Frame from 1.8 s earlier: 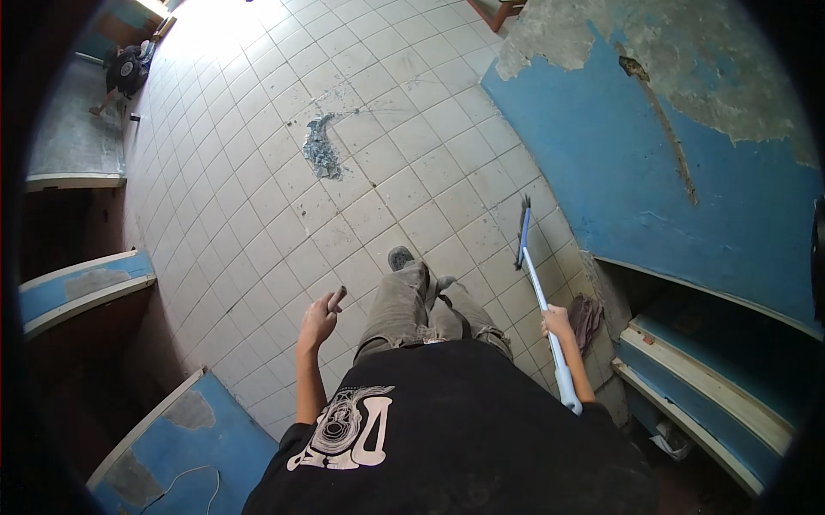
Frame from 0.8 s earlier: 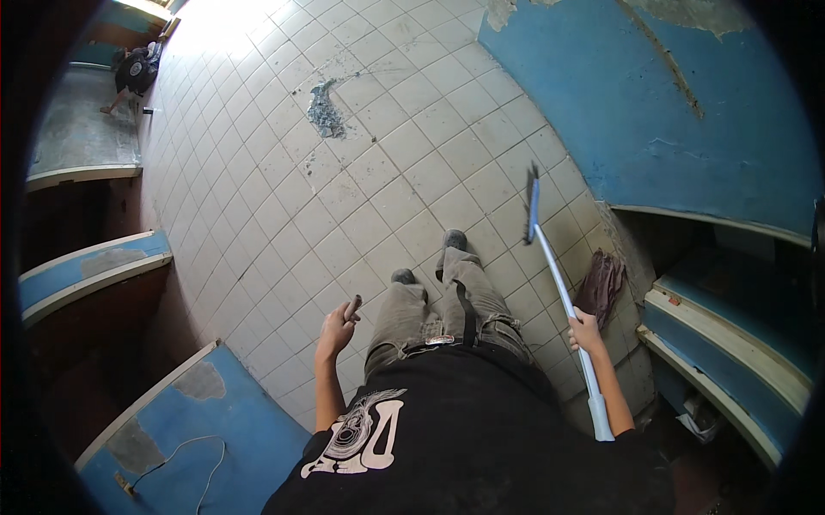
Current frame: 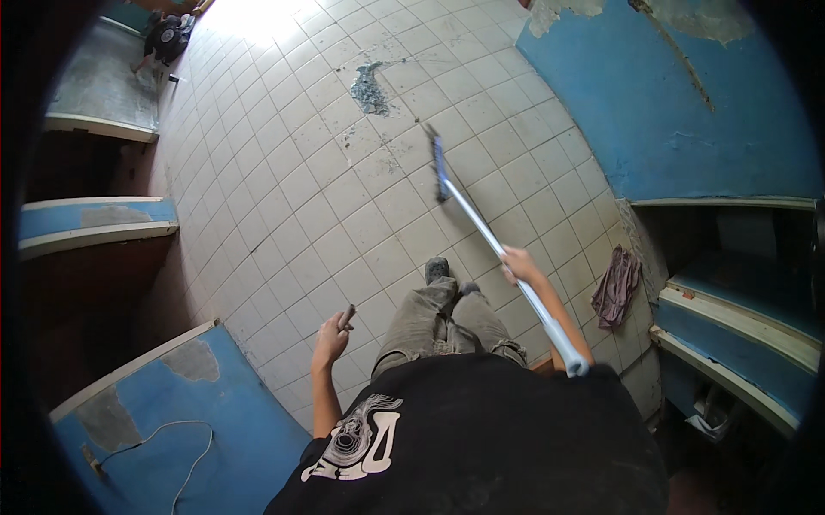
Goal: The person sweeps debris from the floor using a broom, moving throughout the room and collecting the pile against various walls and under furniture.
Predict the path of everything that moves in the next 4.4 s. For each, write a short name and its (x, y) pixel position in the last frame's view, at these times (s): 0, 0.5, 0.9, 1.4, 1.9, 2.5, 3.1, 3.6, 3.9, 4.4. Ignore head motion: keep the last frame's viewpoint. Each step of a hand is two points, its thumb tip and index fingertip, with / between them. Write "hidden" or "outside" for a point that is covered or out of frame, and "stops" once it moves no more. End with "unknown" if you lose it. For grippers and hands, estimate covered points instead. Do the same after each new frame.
blue broom with black bristles: (478, 224) (546, 326) (454, 257) (386, 346) (376, 274) (350, 324) (324, 239) (327, 214) (269, 297) (266, 422)
small hand scraper: (347, 317) (379, 338) (379, 409) (365, 427) (343, 446) (320, 433) (295, 416) (303, 428) (291, 428) (307, 462)
left hand: (343, 329)/(349, 317) (372, 353)/(378, 337) (378, 421)/(380, 405) (368, 437)/(367, 428) (348, 451)/(345, 444) (324, 440)/(321, 433) (297, 419)/(298, 414) (305, 433)/(306, 430) (295, 434)/(295, 430) (308, 462)/(306, 461)
right hand: (502, 257)/(496, 250) (557, 353)/(554, 352) (469, 275)/(470, 278) (428, 348)/(431, 347) (410, 288)/(414, 286) (379, 326)/(380, 315) (348, 241)/(352, 234) (342, 220)/(347, 218) (276, 284)/(278, 283) (261, 407)/(260, 407)

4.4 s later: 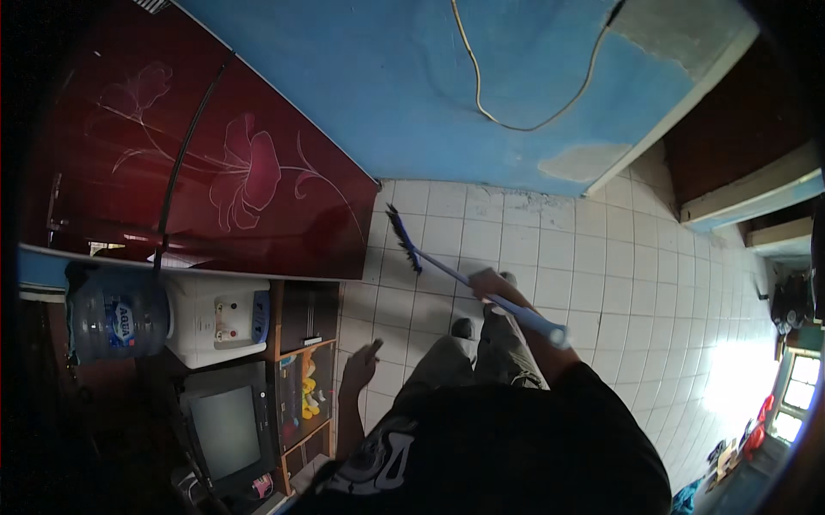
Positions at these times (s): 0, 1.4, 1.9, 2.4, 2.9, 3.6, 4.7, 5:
blue broom with black bristles: (451, 273) (442, 229) (544, 225) (588, 264) (534, 234) (559, 230) (647, 273) (624, 250)
small hand scraper: (373, 350) (377, 342) (396, 293) (420, 244) (419, 259) (400, 278) (529, 227) (524, 236)
left hand: (374, 361)/(375, 346) (383, 348)/(383, 336) (395, 301)/(400, 293) (422, 247)/(423, 247) (419, 265)/(424, 259) (401, 287)/(404, 286) (532, 232)/(529, 235) (528, 243)/(523, 246)
right hand: (476, 299)/(476, 293) (458, 241)/(461, 239) (557, 242)/(556, 246) (590, 283)/(589, 286) (546, 252)/(542, 249) (568, 243)/(566, 248) (652, 287)/(645, 286) (637, 272)/(631, 268)

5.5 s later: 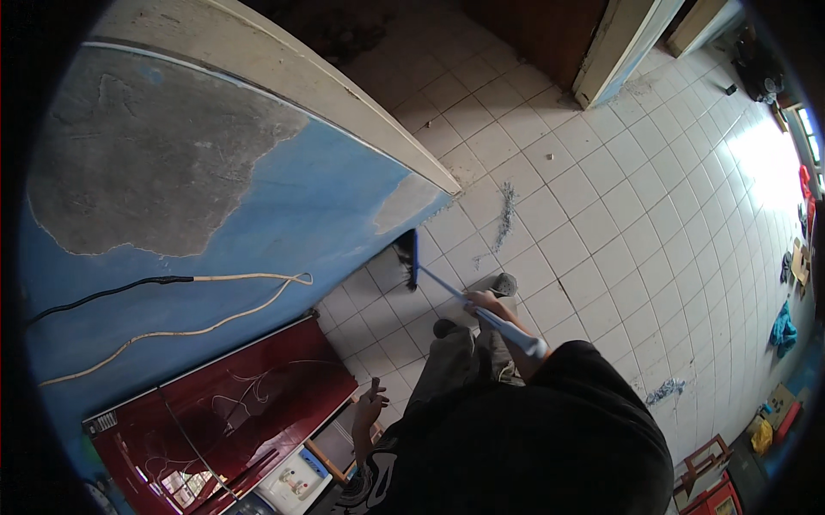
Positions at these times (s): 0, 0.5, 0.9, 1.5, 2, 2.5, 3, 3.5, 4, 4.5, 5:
blue broom with black bristles: (451, 291) (499, 318) (450, 297) (542, 282) (442, 312) (511, 268) (482, 311) (502, 259) (521, 232) (474, 170) (566, 267)
small hand scraper: (374, 388) (376, 369) (372, 383) (381, 366) (375, 378) (385, 387) (384, 367) (389, 390) (383, 383) (374, 408) (386, 359)
left hand: (378, 394)/(382, 382) (380, 379)/(384, 373) (376, 390)/(381, 383) (383, 373)/(388, 371) (381, 383)/(384, 374) (390, 399)/(390, 382) (388, 378)/(393, 370) (394, 402)/(399, 391) (390, 394)/(396, 385) (383, 417)/(387, 408) (394, 368)/(398, 365)
right hand: (468, 300)/(469, 304) (532, 333)/(526, 332) (468, 313)/(466, 307) (576, 311)/(569, 316) (468, 324)/(464, 319) (531, 283)/(535, 292) (511, 324)/(507, 317) (517, 265)/(516, 273) (549, 253)/(541, 250) (487, 186)/(489, 193) (592, 301)/(586, 310)

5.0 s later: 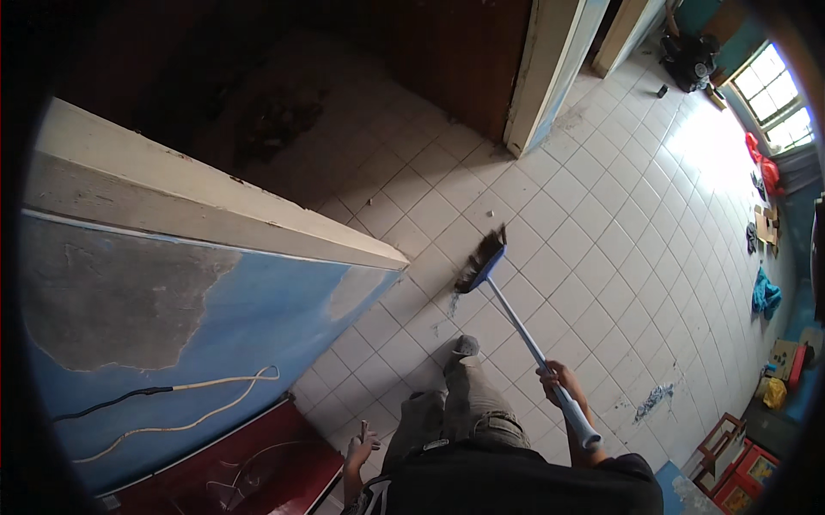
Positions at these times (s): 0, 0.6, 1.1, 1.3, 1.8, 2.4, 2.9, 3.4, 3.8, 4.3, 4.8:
blue broom with black bristles: (521, 330) (458, 209) (541, 325) (541, 368) (462, 398) (460, 381) (515, 327) (579, 360) (508, 403) (518, 383) (604, 395)
small hand scraper: (363, 431) (355, 465) (355, 420) (355, 414) (343, 439) (347, 460) (371, 474) (399, 458) (410, 480) (408, 486) (407, 492)
left hand: (372, 439)/(375, 436) (363, 472)/(367, 467) (362, 429)/(366, 424) (358, 423)/(365, 417) (344, 450)/(351, 447) (359, 473)/(362, 463) (380, 482)/(383, 475) (408, 464)/(411, 459) (422, 489)/(422, 479) outside (417, 498)/(417, 490)
right hand: (551, 357)/(545, 366) (473, 231)/(475, 238) (559, 349)/(554, 355) (553, 393)/(548, 394) (477, 448)/(482, 438) (491, 429)/(492, 415) (559, 355)/(553, 341) (628, 387)/(623, 374) (563, 424)/(564, 414) (543, 399)/(544, 394) (619, 413)/(620, 408)

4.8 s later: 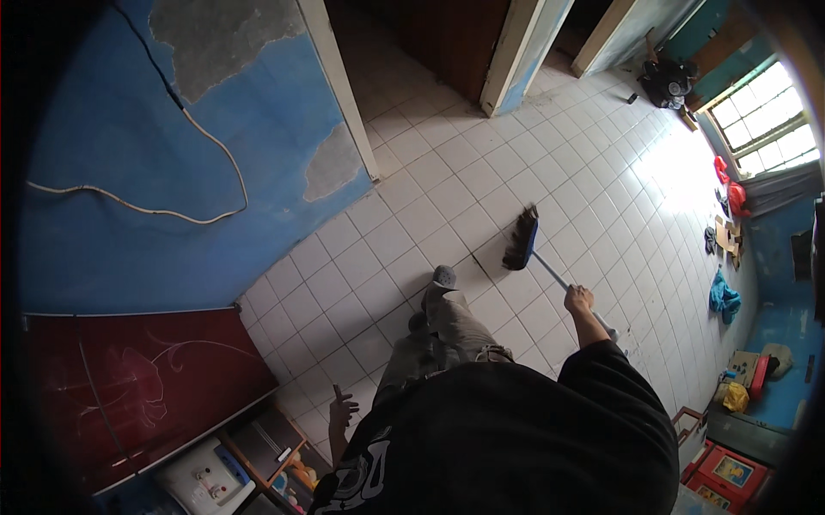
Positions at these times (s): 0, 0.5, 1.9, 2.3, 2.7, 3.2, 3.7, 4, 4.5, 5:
blue broom with black bristles: (553, 274) (510, 217) (503, 181) (509, 169) (551, 264) (577, 302) (533, 253) (553, 298) (606, 348) (608, 214)
small hand scraper: (338, 394) (348, 357) (357, 216) (326, 215) (365, 178) (353, 182) (416, 174) (425, 202) (453, 218) (459, 214)
left hand: (349, 402)/(350, 394) (359, 376)/(360, 365) (357, 228)/(361, 229) (331, 226)/(331, 230) (360, 185)/(366, 189) (345, 188)/(353, 193) (412, 184)/(415, 187) (421, 212)/(424, 213) (448, 229)/(451, 232) (453, 223)/(452, 227)
right hand: (572, 293)/(572, 292) (542, 259)/(539, 245) (513, 208)/(503, 210) (508, 187)/(505, 191) (548, 290)/(546, 287) (565, 316)/(564, 317) (527, 285)/(525, 282) (547, 328)/(543, 324) (597, 377)/(592, 373) (605, 239)/(601, 236)

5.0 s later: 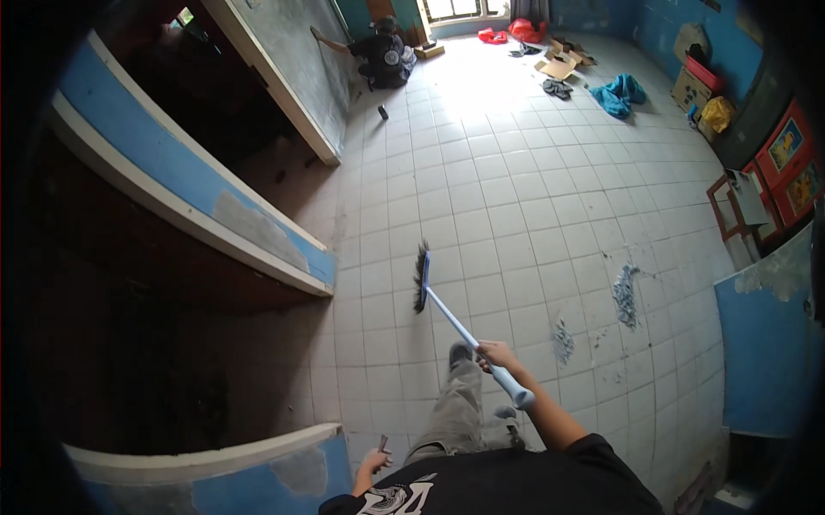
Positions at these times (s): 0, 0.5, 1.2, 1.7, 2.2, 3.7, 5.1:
blue broom with black bristles: (455, 322) (509, 332) (597, 347) (536, 359) (554, 354) (577, 344) (579, 356)
small hand scraper: (383, 443) (366, 379) (398, 312) (413, 314) (393, 319) (402, 307) (383, 339)
left hand: (386, 456)/(391, 453) (366, 389)/(372, 389) (390, 323)/(401, 322) (406, 323)/(414, 324) (386, 329)/(395, 329) (393, 316)/(402, 317) (377, 349)/(385, 350)
right hand: (477, 346)/(473, 345) (524, 363)/(522, 368) (584, 377)/(583, 381) (544, 410)/(542, 408) (542, 388)/(538, 392) (583, 369)/(577, 376) (581, 372)/(578, 377)

